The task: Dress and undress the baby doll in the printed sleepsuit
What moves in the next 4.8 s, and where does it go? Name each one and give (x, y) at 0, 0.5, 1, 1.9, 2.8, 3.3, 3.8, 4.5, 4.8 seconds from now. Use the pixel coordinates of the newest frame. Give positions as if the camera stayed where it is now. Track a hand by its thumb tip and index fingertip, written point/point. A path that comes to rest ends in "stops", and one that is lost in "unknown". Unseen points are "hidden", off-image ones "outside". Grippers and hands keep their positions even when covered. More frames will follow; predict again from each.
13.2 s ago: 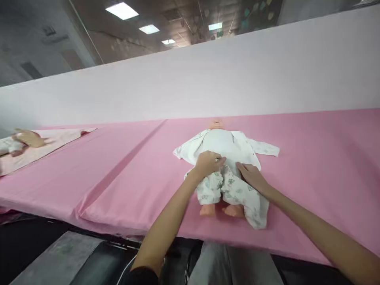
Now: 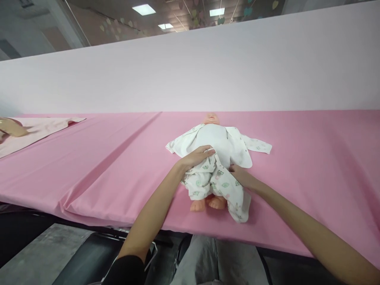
white printed sleepsuit: (215, 162) (217, 162) (216, 162) (217, 162) (215, 165) (216, 169) (216, 171) (218, 173) (218, 174)
left hand: (217, 150)/(212, 155) (218, 170)/(218, 157) (205, 163)/(216, 144) (213, 181)/(230, 158) (220, 176)/(237, 164) (226, 171)/(236, 158) (221, 167)/(232, 156) (225, 171)/(236, 161) (226, 174)/(237, 163)
right hand: (222, 174)/(227, 178) (225, 159)/(218, 170) (226, 169)/(219, 176) (240, 150)/(214, 160) (229, 153)/(216, 160) (219, 173)/(212, 173) (225, 193)/(220, 186) (222, 191)/(212, 177) (235, 212)/(217, 191)

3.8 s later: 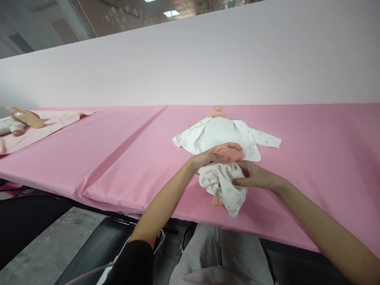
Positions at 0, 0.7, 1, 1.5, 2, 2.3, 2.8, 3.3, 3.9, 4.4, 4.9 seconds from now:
left hand: (229, 160)/(241, 149) (234, 164)/(244, 154) (234, 167)/(245, 156) (235, 170)/(246, 160) (234, 169)/(246, 159) (235, 163)/(246, 156) (237, 163)/(249, 156) (237, 157)/(248, 151) (239, 162)/(250, 155) stops
right hand: (232, 186)/(227, 179) (230, 183)/(218, 170) (242, 205)/(224, 184) (238, 205)/(233, 196) (241, 192)/(237, 192) (241, 190)/(235, 184) (231, 187)/(227, 184) (231, 175)/(221, 167) (237, 188)/(225, 180) (236, 185)/(228, 180) (231, 188)/(224, 177)

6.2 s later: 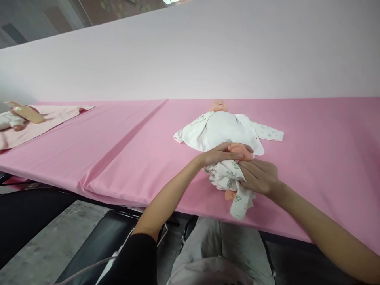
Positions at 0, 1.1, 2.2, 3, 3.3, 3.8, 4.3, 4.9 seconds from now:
white printed sleepsuit: (227, 162) (229, 158) (228, 158) (231, 159) (233, 160) (228, 156) (226, 150) (227, 150)
left hand: (245, 156)/(255, 153) (238, 159)/(228, 160) (242, 154)/(244, 153) (241, 183)/(249, 170) (241, 185)/(249, 170) (240, 158)/(241, 149) (236, 135)/(232, 134) (238, 139)/(235, 139)
right hand: (233, 171)/(235, 175) (243, 155)/(247, 152) (236, 154)/(236, 153) (255, 186)/(243, 173) (256, 184)/(249, 177) (245, 163)/(239, 154) (232, 159)/(241, 141) (248, 155)/(238, 143)

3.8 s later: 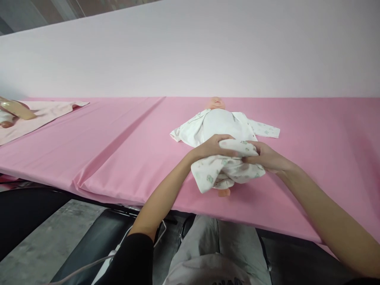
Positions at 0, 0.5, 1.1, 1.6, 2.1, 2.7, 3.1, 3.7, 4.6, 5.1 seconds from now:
white printed sleepsuit: (226, 154) (224, 148) (225, 149) (226, 149) (226, 148) stops
left hand: (238, 157)/(239, 148) (234, 133)/(230, 133) (237, 138)/(233, 138) (235, 137)/(230, 136) (234, 143)/(233, 132) (240, 141)/(231, 133) unknown
right hand: (243, 162)/(237, 153) (230, 158)/(239, 140) (246, 154)/(237, 141) (233, 157)/(233, 139) (238, 149)/(237, 135) (238, 156)/(237, 136) (234, 154)/(233, 135) (242, 150)/(239, 135) (234, 159)/(235, 138) (239, 149)/(238, 138)

